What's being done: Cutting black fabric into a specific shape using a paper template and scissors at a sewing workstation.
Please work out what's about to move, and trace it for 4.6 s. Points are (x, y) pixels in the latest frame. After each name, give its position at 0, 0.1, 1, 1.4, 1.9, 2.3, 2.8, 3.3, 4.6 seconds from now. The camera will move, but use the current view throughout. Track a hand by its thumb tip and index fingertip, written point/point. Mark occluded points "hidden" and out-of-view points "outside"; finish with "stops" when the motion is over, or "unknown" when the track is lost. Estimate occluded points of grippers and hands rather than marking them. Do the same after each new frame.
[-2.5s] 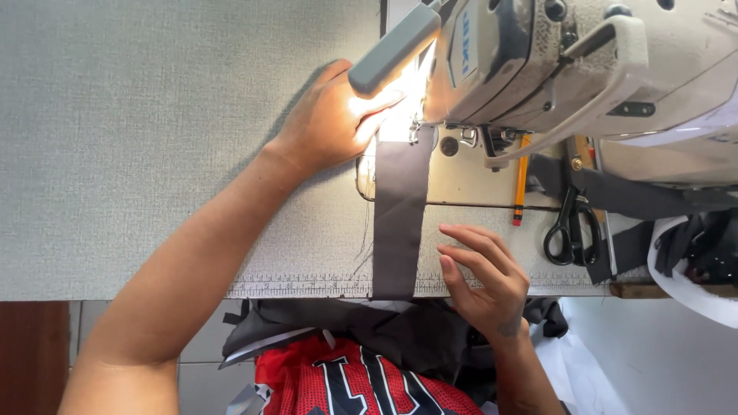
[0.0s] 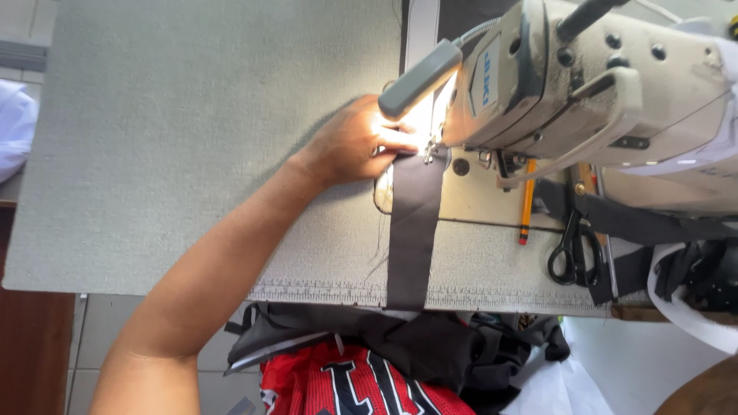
black fabric with white paper template: (420, 121) (420, 95) (345, 184) (316, 169) (309, 166) (339, 164) (328, 167) (333, 173) (327, 131)
left hand: (401, 149)/(418, 150) (392, 138)/(411, 119) (370, 199)/(368, 159) (403, 182)/(408, 140) (413, 184)/(419, 151) (366, 171)/(374, 129) (301, 162)/(298, 101) (196, 117)/(176, 84) (412, 182)/(419, 161)
right hand: (722, 348)/(703, 321) (660, 326)/(639, 296) (518, 249)/(512, 242) (663, 250)/(665, 240) (627, 240)/(642, 223) (626, 239)/(641, 225) (631, 239)/(642, 227) (626, 245)/(636, 230) (626, 247)/(640, 233)

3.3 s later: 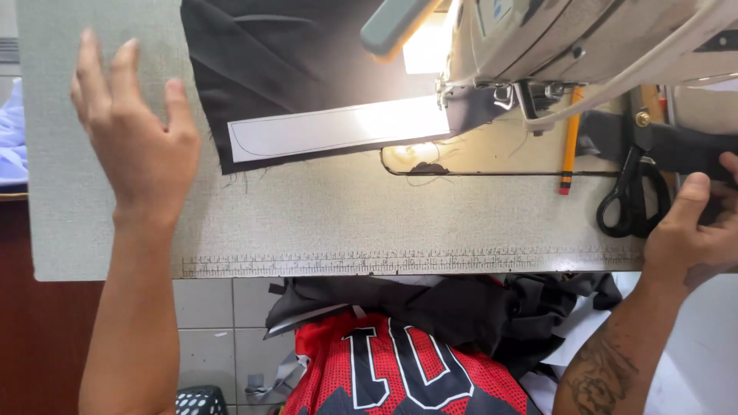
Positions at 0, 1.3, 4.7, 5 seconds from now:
black fabric with white paper template: (334, 127) (323, 78) (246, 191) (250, 205)
left hand: (168, 80)/(135, 43) (424, 128)/(432, 100) (310, 177)/(287, 134) (284, 177)/(234, 131)
right hand: (706, 178)/(723, 158) (707, 181)/(730, 162) (685, 177)/(693, 151) (618, 207)/(647, 182)

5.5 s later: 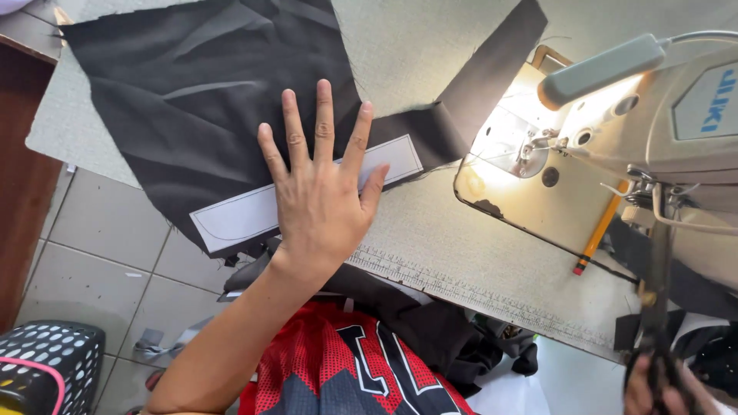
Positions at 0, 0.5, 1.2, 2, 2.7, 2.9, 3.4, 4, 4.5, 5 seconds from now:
black fabric with white paper template: (302, 190) (312, 192) (325, 190) (340, 194) (346, 204) (348, 206) (313, 192) (291, 171) stops
black tailor's scissors: (655, 302) (464, 289) (447, 277) (442, 264) (440, 261) (437, 259) (473, 260) (464, 346) (437, 321) (441, 320)
left hand: (390, 166)/(372, 101) (393, 174)/(378, 111) (396, 176)/(381, 114) (404, 186)/(388, 126) (405, 194)/(393, 134) (405, 197)/(393, 136) (313, 145)/(300, 91) (309, 193)/(252, 115) (309, 198)/(249, 123) (309, 201)/(249, 120)
right hand: (646, 358)/(630, 374) (487, 359)/(471, 344) (455, 345)/(452, 331) (442, 330)/(443, 316) (445, 324)/(444, 315) (439, 325)/(441, 317) (476, 321)/(470, 310) (494, 405)/outside (459, 406)/(454, 375) (471, 399)/(469, 387)

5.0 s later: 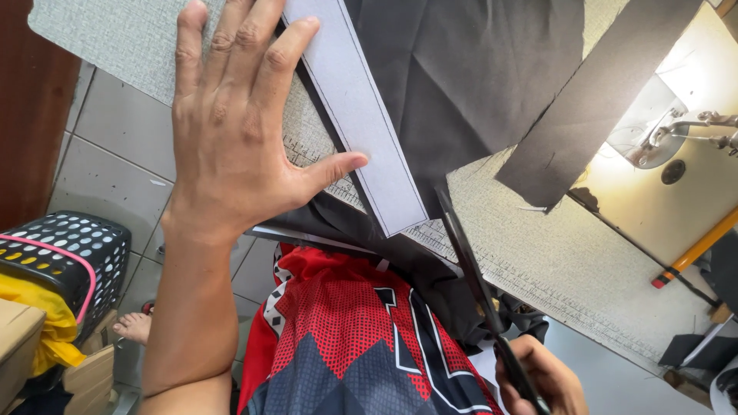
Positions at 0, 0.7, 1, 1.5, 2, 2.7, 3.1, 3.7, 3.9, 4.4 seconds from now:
black fabric with white paper template: (355, 110) (346, 97) (342, 92) (341, 81) (335, 66) (337, 64) (336, 61) (345, 62) stops
black tailor's scissors: (484, 302) (474, 281) (472, 267) (466, 252) (448, 228) (433, 200) (412, 161) (400, 136) (397, 135) (391, 103)
left hand: (379, 153)/(312, 23) (374, 152)/(310, 17) (373, 153)/(310, 18) (376, 148)/(307, 15) (375, 145)/(300, 41) (373, 143)/(298, 45) (368, 139)/(293, 44) (376, 141)/(297, 41) stops
right hand: (504, 391)/(500, 375) (487, 369)/(490, 355) (484, 353)/(485, 333) (481, 345)/(476, 321) (454, 317)/(457, 301) (440, 287)/(441, 275) (418, 258)/(420, 240) (405, 228)/(411, 217) (400, 225)/(408, 215) (395, 194)/(399, 186)

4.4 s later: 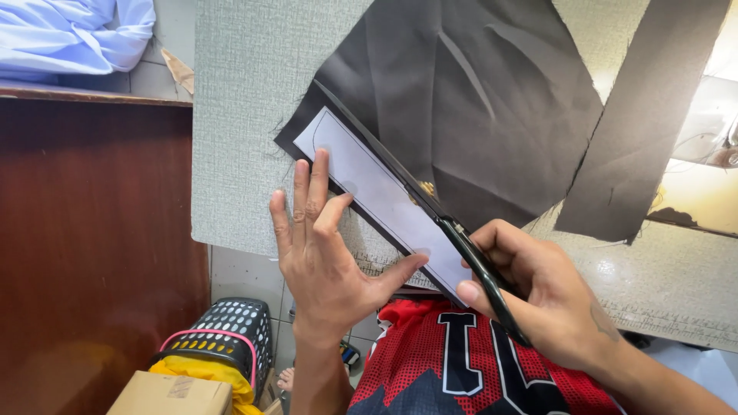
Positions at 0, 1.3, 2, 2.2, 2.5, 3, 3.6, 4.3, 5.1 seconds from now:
black fabric with white paper template: (385, 205) (380, 224) (385, 204) (428, 209) (369, 167) (328, 173) (409, 260) (428, 259) (425, 261)
black tailor's scissors: (434, 207) (547, 84) (668, 386) (705, 372) (679, 318) (584, 349) (601, 341) (590, 331) (595, 331)
wide black fabric offcut: (473, 104) (486, 71) hidden hidden hidden hidden hidden hidden hidden
left hand: (432, 254)/(352, 203) (384, 257)/(356, 210) (367, 189)/(383, 199) (483, 184)/(493, 152) (423, 170)/(459, 130) (404, 163)/(404, 139) (496, 244)/(494, 233) (493, 235)/(499, 227) (494, 239)/(501, 232)
right hand: (460, 288)/(463, 273) (571, 191)/(575, 166) outside outside (656, 389)/(668, 368) outside/(612, 405) outside/(628, 413) outside/(609, 398) outside/(616, 401)

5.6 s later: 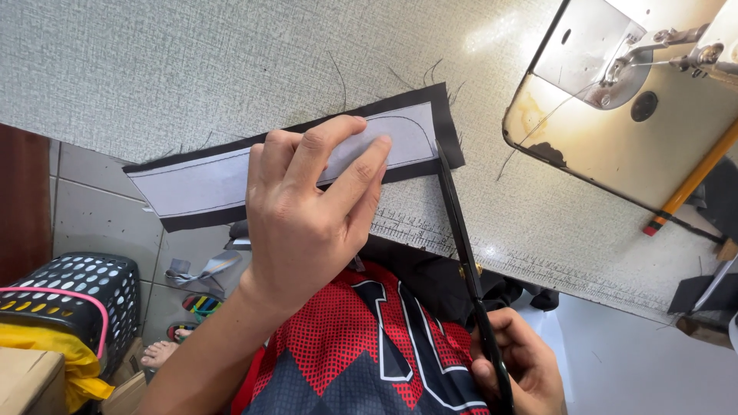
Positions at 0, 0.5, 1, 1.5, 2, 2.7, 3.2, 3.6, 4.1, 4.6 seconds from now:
black fabric with white paper template: (293, 164) (293, 167) (290, 170) (289, 170) (286, 166) (292, 139) (292, 136) (293, 130) (312, 116) (323, 116)
black tailor's scissors: (472, 277) (481, 283) (477, 284) (475, 281) (477, 284) (487, 298) (485, 296) (484, 293) (495, 303) (486, 298)
left hand: (378, 153)/(390, 142) (380, 161)/(392, 151) (380, 174)/(392, 162) (377, 174)/(391, 163) (375, 181)/(393, 173) (364, 177)/(395, 182) (373, 179)/(403, 185) (379, 184)/(400, 188) (385, 184)/(404, 194) (386, 190)/(405, 194)
right hand: (473, 362)/(476, 345) (494, 372)/(494, 354) (482, 369)/(485, 352) (480, 369)/(483, 353) (486, 372)/(488, 355) (506, 386)/(505, 367) (498, 384)/(499, 366) (492, 382)/(496, 364) (518, 396)/(518, 378) (497, 385)/(500, 366)

